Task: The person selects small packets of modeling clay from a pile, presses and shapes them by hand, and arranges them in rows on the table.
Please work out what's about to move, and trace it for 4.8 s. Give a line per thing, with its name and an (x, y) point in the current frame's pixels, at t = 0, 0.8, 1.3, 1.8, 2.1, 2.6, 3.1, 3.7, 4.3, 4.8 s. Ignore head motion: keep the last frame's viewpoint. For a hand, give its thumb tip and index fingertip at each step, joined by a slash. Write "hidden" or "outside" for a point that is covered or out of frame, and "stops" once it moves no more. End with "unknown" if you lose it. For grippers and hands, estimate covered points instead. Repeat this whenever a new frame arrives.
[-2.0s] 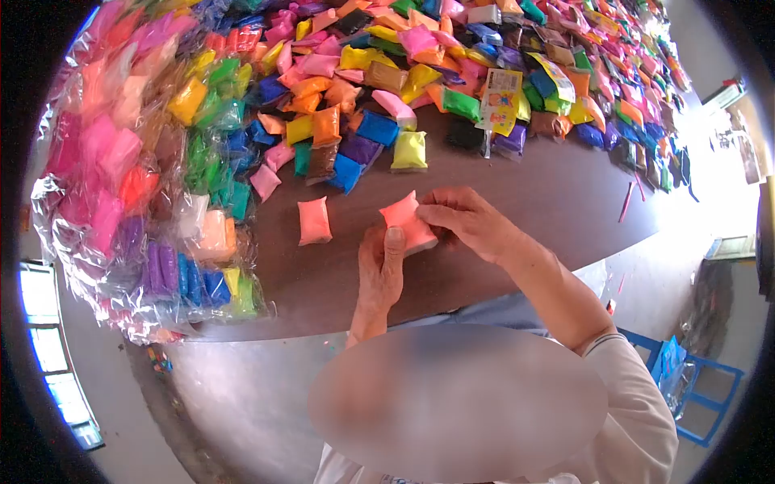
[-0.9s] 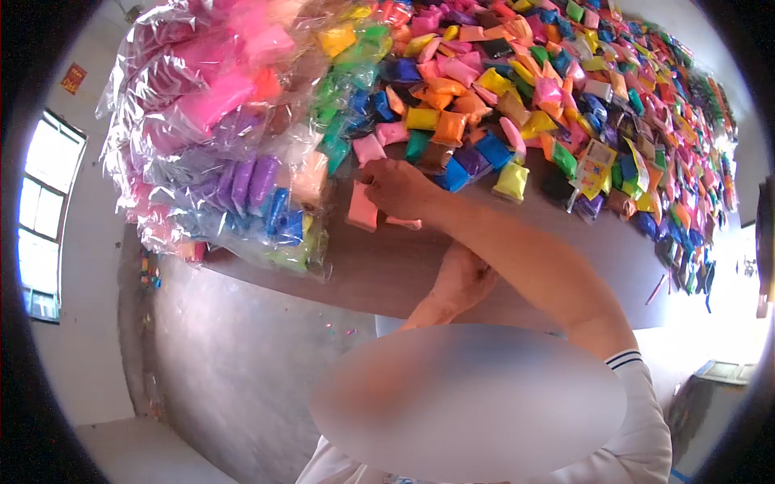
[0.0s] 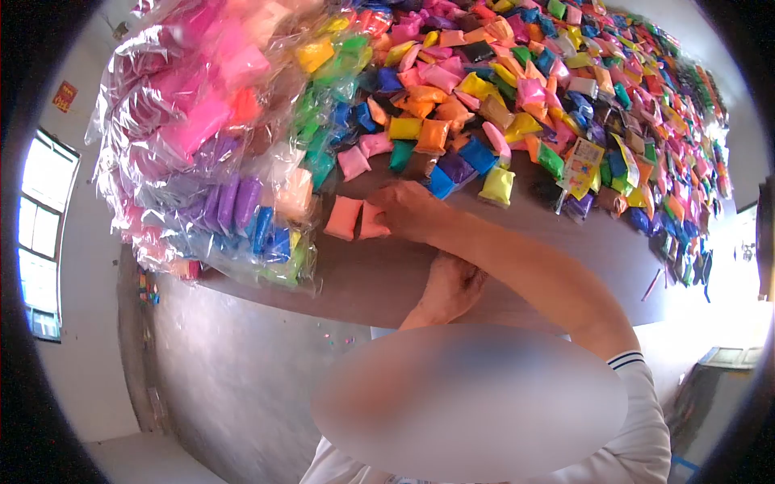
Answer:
left hand: (487, 273)/(490, 251) (481, 283)/(478, 261) (485, 280)/(484, 265) (500, 265)/(482, 275) (504, 262)/(482, 270) (503, 263)/(484, 273) (498, 264)/(482, 275) (498, 272)/(481, 280) (498, 261)/(482, 276) (556, 240)/(539, 243)
right hand: (382, 222)/(380, 209) (359, 229)/(357, 220) (374, 228)/(378, 225) (527, 243)/(530, 242) (531, 252)/(538, 253) (537, 249)/(542, 249) (536, 253)/(543, 255) (531, 256)/(540, 257) (540, 247)/(546, 251) (576, 224)/(573, 226)

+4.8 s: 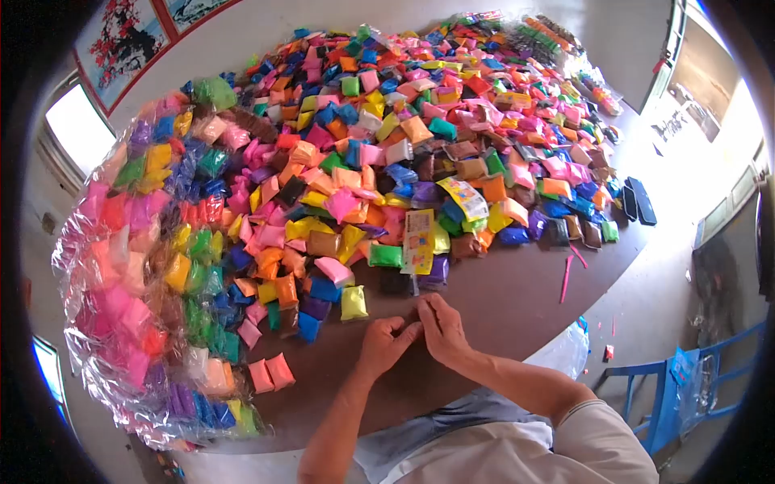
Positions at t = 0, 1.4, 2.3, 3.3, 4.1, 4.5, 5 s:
light orange clay packet: hidden (345, 178) (345, 178) (345, 178) (305, 244) (309, 377) (308, 385)
bright pink clay packet: (343, 203) (343, 203) (343, 203) (428, 185) stops
left hand: (415, 325)/(406, 333) (404, 315)/(398, 324) (409, 319)/(404, 329) (412, 323)/(408, 327) (408, 324)/(406, 329) (427, 322)/(423, 324) (421, 322)/(411, 333)
right hand: (422, 306)/(422, 307) (414, 311)/(411, 308) (346, 214)/(338, 184) (419, 183)/(420, 165) (323, 247)/(308, 239) (325, 360)/(305, 355) (318, 393)/(306, 371)

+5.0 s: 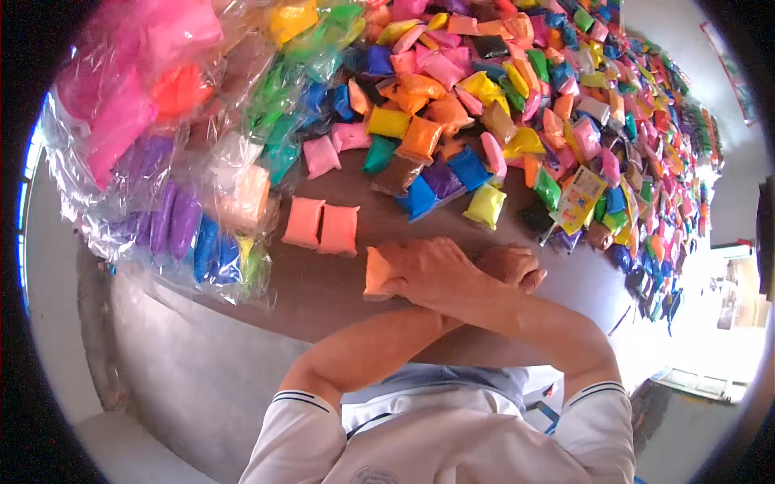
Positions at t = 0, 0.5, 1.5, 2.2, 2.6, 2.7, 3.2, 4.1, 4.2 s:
light orange clay packet: (380, 273) (410, 245) hidden hidden hidden hidden hidden hidden hidden
left hand: (542, 277)/(520, 278) (544, 283)/(527, 280) (544, 278)/(527, 277) (543, 281)/(521, 282) (557, 277)/(538, 277) (549, 278)/(529, 278) stops
right hand: (387, 289)/(384, 252) (426, 254)/(434, 228) unknown

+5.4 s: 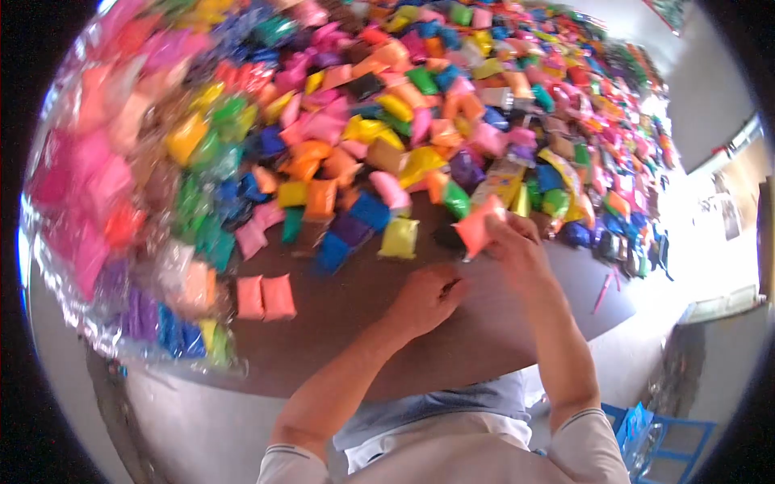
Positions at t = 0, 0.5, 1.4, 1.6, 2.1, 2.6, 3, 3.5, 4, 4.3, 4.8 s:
salmon-pink clay packet: (480, 226) (466, 273) (466, 273) (465, 270) (462, 272) (469, 294) stops
left hand: (467, 283)/(457, 283) (463, 272)/(463, 283) (460, 267)/(455, 282) (457, 264)/(455, 282) (464, 272)/(459, 283) (477, 292)/(469, 290) (479, 305)/(464, 293) (477, 297)/(461, 295) (476, 298)/(459, 292) (480, 301)/(462, 291) (483, 303)/(462, 292)
right hand: (492, 222)/(480, 221) (483, 273)/(474, 268) (523, 253)/(506, 263) (551, 253)/(541, 255) (489, 284)/(488, 275) (494, 290)/(496, 278) (489, 282)/(487, 272) (506, 288)/(486, 287) stops

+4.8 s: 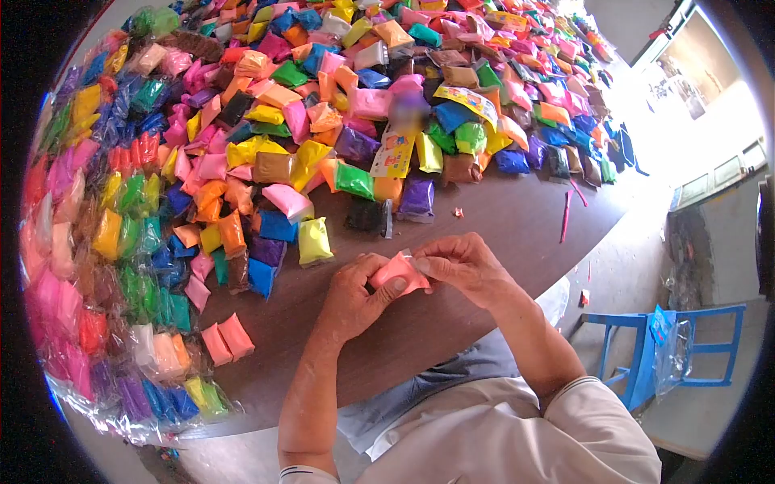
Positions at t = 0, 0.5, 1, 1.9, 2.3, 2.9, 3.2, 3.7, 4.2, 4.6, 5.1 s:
left hand: (408, 282)/(389, 274) (405, 281)/(387, 273) (404, 279)/(387, 276) (404, 280)/(386, 279) (405, 280)/(385, 279) (402, 280)/(387, 277) (411, 285)/(389, 283) (410, 284)/(386, 284) (412, 284)/(387, 283) (410, 286)/(390, 281) (416, 295)/(393, 284)
right hand: (420, 260)/(410, 265) (417, 260)/(414, 265) (408, 257)/(403, 261) (412, 263)/(409, 256) (423, 259)/(411, 255) (405, 260)/(401, 259) (398, 263)/(401, 267) (422, 236)/(426, 255) (436, 262)/(438, 243) (411, 268)/(412, 257) (408, 269)/(413, 270)

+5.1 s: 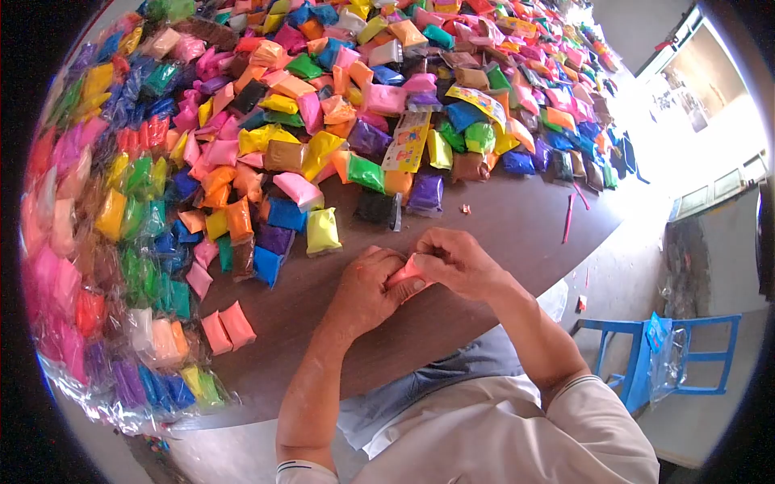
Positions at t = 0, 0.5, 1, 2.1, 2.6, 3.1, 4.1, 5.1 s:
salmon-pink clay packet: (411, 273) (413, 272) (414, 272) (413, 272) (411, 271) (406, 273) (410, 269) (414, 258)
right hand: (418, 260)/(421, 262) (443, 231)/(436, 242) (438, 261)/(437, 251) (468, 220)/(461, 238) (537, 188)/(542, 177) (422, 270)/(420, 261) (425, 264)/(425, 254) (415, 270)/(416, 263)

